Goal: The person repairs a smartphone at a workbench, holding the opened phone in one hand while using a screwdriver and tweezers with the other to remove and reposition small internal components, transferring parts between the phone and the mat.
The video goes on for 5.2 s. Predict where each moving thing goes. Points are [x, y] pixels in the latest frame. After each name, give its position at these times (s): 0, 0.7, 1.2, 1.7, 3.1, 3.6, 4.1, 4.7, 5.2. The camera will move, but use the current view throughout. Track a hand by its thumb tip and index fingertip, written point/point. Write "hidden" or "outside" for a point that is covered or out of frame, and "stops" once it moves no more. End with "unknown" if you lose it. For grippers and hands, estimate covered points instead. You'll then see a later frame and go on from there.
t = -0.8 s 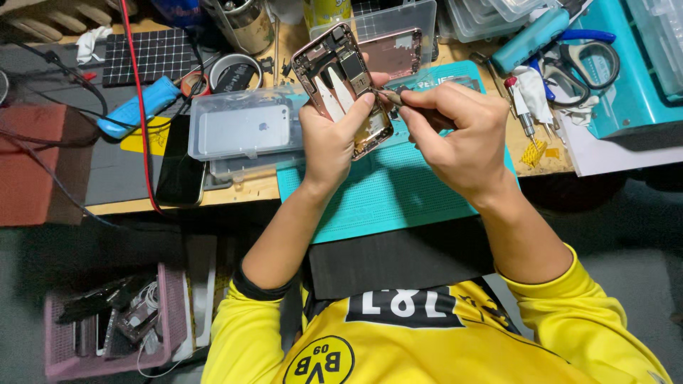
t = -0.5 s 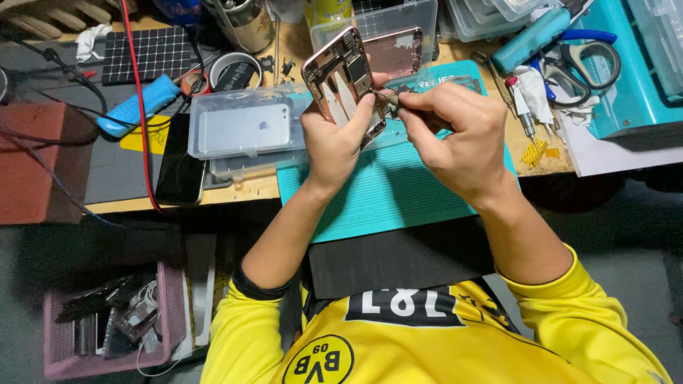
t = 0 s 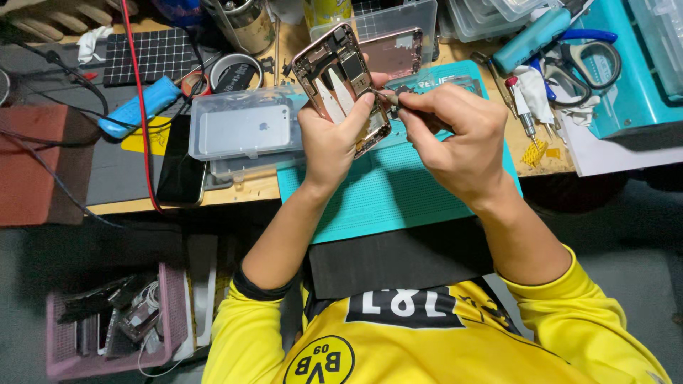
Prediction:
opened rose-gold smartphone: [340, 89] [348, 86] [343, 86] [346, 83] [319, 80] [283, 92] [308, 91] [338, 100] [350, 114]
bronze precision screwdriver: [411, 103] [406, 107] [404, 106] [408, 102] [434, 96] [417, 88] [411, 73] [445, 68] [416, 97]
left hand: [368, 96]/[365, 64] [369, 99]/[371, 77] [364, 97]/[364, 77] [365, 95]/[368, 76] [344, 86]/[346, 66] [300, 90]/[296, 56] [324, 91]/[327, 64] [353, 98]/[361, 84] [364, 110]/[367, 88]
right hand: [404, 110]/[404, 97] [401, 114]/[397, 101] [396, 109]/[395, 97] [395, 103]/[395, 93] [422, 105]/[414, 93] [411, 90]/[396, 76] [405, 85]/[407, 84] [434, 71]/[444, 60] [416, 97]/[427, 91]

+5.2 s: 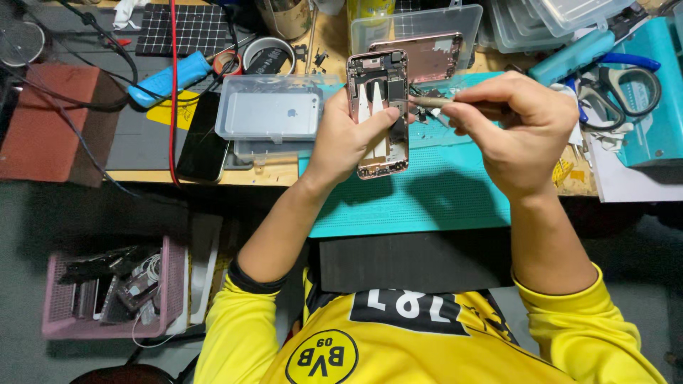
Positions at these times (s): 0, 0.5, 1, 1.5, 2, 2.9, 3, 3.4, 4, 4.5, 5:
opened rose-gold smartphone: [379, 113] [384, 118] [389, 123] [394, 125] [392, 125] [402, 108] [403, 108] [403, 111] [400, 113] [396, 118] [385, 130]
bronze precision screwdriver: [450, 103] [435, 124] [436, 104] [437, 102] [433, 104] [456, 97] [456, 97] [458, 99] [449, 97] [455, 106] [442, 108]
left hand: [394, 111]/[399, 89] [395, 110]/[404, 97] [403, 114]/[411, 99] [405, 121]/[410, 102] [403, 122]/[407, 101] [403, 118]/[405, 88] [403, 118]/[405, 86] [406, 117]/[410, 90] [405, 116]/[410, 94] [402, 118]/[405, 109] [397, 122]/[403, 109]
right hand: [450, 103]/[463, 99] [422, 128]/[422, 110] [433, 110]/[432, 92] [431, 101]/[434, 88] [428, 104]/[430, 88] [438, 96]/[441, 85] [443, 95]/[443, 84] [441, 100]/[443, 81] [440, 98]/[439, 80] [449, 109]/[437, 95] [442, 112]/[433, 109]

